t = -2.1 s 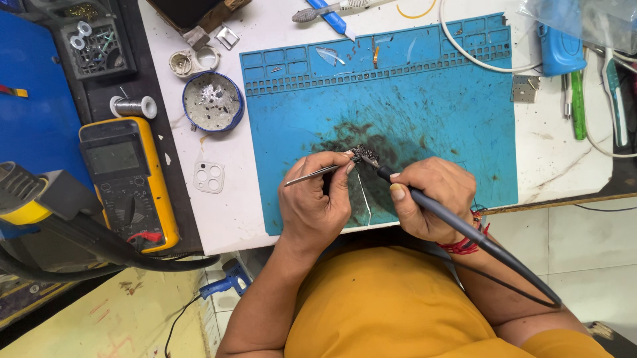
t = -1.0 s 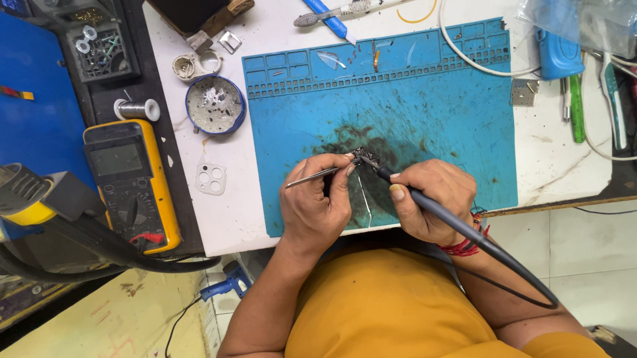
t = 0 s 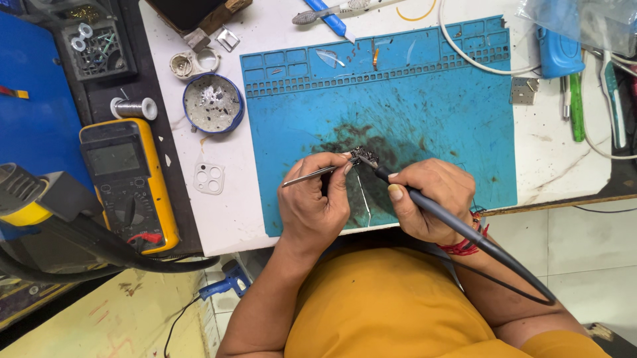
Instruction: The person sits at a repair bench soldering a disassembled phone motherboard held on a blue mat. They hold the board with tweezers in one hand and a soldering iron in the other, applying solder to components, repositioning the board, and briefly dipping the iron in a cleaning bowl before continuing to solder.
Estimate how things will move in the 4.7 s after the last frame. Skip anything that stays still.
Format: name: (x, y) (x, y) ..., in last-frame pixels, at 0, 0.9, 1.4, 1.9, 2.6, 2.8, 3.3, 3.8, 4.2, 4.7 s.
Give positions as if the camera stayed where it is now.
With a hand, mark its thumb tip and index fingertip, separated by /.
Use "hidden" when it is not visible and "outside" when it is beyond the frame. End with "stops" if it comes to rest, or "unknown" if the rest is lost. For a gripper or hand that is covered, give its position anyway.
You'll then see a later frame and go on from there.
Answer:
soldering iron with dark grey handle: (422, 200) (423, 199) (423, 199) (424, 201) (421, 203) (422, 203) (429, 201) (374, 173) stops
metal tweezers: (317, 173) (316, 173) (315, 173) (315, 173) (315, 173) (315, 173) (316, 171) (251, 173) (164, 123) (178, 125)
small phone circuit board: (355, 160) (356, 159) (355, 160) (355, 160) (356, 160) (356, 160) (356, 159) (335, 164) stops
left hand: (345, 163)/(341, 159) (343, 162)/(339, 160) (344, 163)/(339, 160) (345, 163)/(340, 160) (345, 163)/(339, 160) (345, 163)/(340, 159) (345, 162)/(339, 160) (290, 153)/(277, 144) (205, 103)/(191, 97) (211, 106)/(202, 103)
right hand: (394, 181)/(400, 179) (392, 181)/(399, 178) (394, 181)/(402, 180) (395, 183)/(402, 180) (395, 182)/(402, 183) (396, 181)/(402, 182) (400, 181)/(406, 179) (362, 166)/(357, 143) (362, 169)/(358, 144) (359, 173)/(359, 145)

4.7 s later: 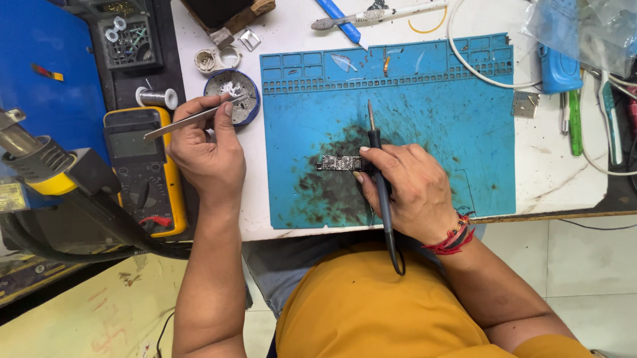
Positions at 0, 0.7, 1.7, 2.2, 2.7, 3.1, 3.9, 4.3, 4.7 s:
soldering iron with dark grey handle: (379, 178) (380, 178) (431, 191) (435, 201) (428, 200) (427, 200) (426, 203) stops
metal tweezers: (194, 118) (188, 118) (309, 170) (325, 175) stops
small phone circuit board: (341, 163) (341, 164) (356, 165) stops
left hand: (227, 103)/(218, 99) (222, 102)/(213, 97) (340, 162)/(334, 158) (354, 170)/(350, 165) stops
right hand: (363, 175)/(366, 148) (362, 176)/(366, 148) (406, 176)/(412, 166) (409, 181)/(414, 182) (402, 181)/(406, 183) (400, 181)/(405, 183) (401, 184)/(406, 186) stops

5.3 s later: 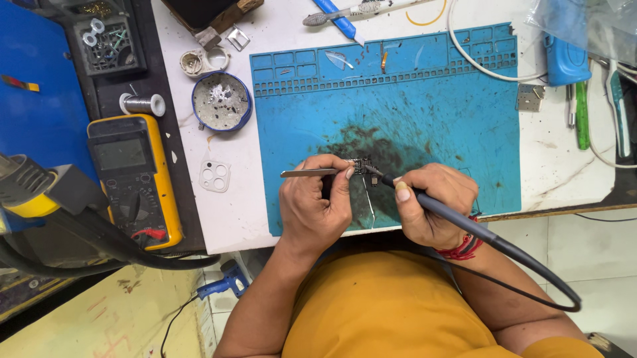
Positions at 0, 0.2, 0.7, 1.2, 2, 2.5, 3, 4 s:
soldering iron with dark grey handle: (428, 201) (427, 202) (425, 202) (425, 200) (424, 199) (423, 202) (387, 180) (435, 198)
small phone circuit board: (355, 164) (355, 164) (355, 164) (355, 164) (354, 164) (355, 164) (352, 162) (359, 146)
right hand: (402, 181)/(406, 184) (401, 180)/(405, 183) (399, 181)/(403, 183) (400, 179)/(404, 183) (398, 177)/(402, 180) (397, 180)/(401, 182) (366, 181)/(368, 149) (403, 175)/(405, 178)

